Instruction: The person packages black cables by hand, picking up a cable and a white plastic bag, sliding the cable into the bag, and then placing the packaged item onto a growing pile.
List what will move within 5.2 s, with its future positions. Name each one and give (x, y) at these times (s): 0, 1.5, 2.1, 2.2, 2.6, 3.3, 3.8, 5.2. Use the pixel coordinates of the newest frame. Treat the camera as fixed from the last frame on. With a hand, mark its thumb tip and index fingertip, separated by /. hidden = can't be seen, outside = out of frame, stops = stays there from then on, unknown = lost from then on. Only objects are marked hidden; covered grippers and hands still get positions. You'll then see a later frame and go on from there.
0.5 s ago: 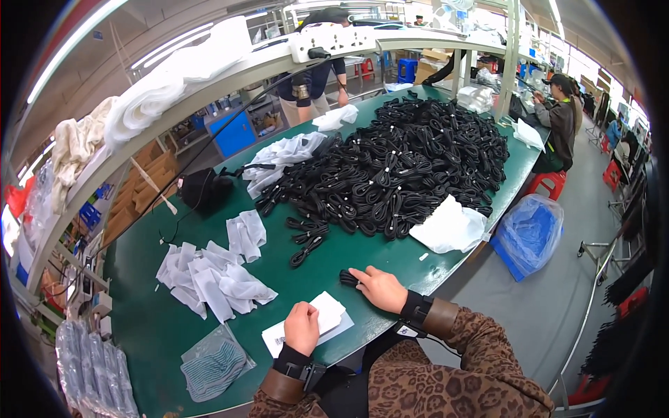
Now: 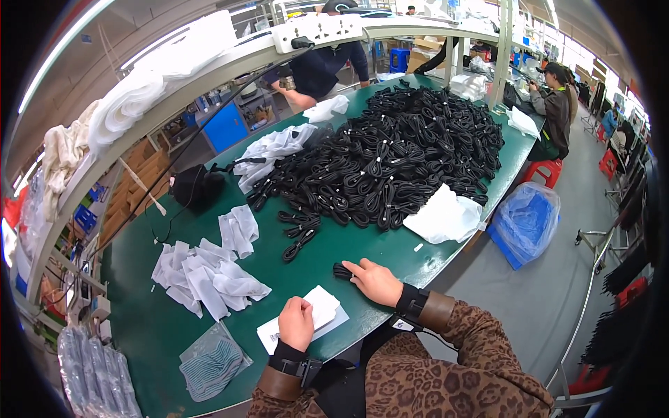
coiled black cable: (346, 273) (338, 306) (323, 292) (319, 294) (308, 311) hidden hidden hidden
white plastic bag: (308, 313) (293, 307) (318, 309) (320, 308) (308, 306) (241, 289) stops
coiled black cable: (299, 245) (299, 245) (299, 245) (299, 245) (299, 245) (299, 245) (318, 255) (342, 300)
white plastic bag: hidden hidden hidden hidden hidden (286, 324) (286, 324) (286, 309)
left hand: (310, 307)/(305, 308) (316, 309)/(313, 308) (314, 298)/(310, 295) (312, 293)/(309, 292) (289, 286)/(293, 284) (243, 292)/(236, 281) (330, 309)/(324, 304) (317, 305)/(315, 303)
right hand: (354, 280)/(345, 262) (345, 305)/(333, 301) (327, 300)/(321, 285) (324, 298)/(320, 284) (310, 295)/(310, 289) (316, 243)/(310, 235) (333, 260)/(332, 252) (348, 305)/(339, 294)

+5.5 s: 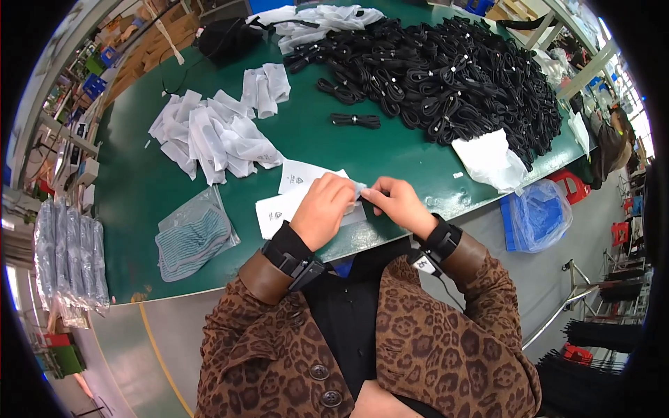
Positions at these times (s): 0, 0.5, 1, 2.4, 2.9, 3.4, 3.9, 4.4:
coiled black cable: (356, 191) (328, 184) hidden hidden hidden hidden hidden hidden
white plastic bag: (311, 180) (331, 180) (254, 148) stops
coiled black cable: (355, 121) (355, 121) (358, 123) (362, 203) (359, 201) (356, 198) (340, 203) (335, 175)
white plastic bag: hidden hidden (314, 205) (314, 205) (305, 205) (284, 198) (290, 201) (316, 181)
left hand: (349, 201)/(348, 197) (324, 159)/(325, 158) (312, 179)/(311, 169) (335, 196)/(332, 193) (326, 194)/(321, 193) (320, 189)/(314, 188) (329, 190)/(326, 188) (315, 160)/(315, 159)
right hand: (364, 199)/(366, 191) (352, 191)/(351, 168) (370, 139)/(365, 127) (369, 191)/(371, 207) (370, 191)/(367, 201) (369, 189)/(360, 202) (357, 206)/(351, 195) (336, 186)/(339, 164)

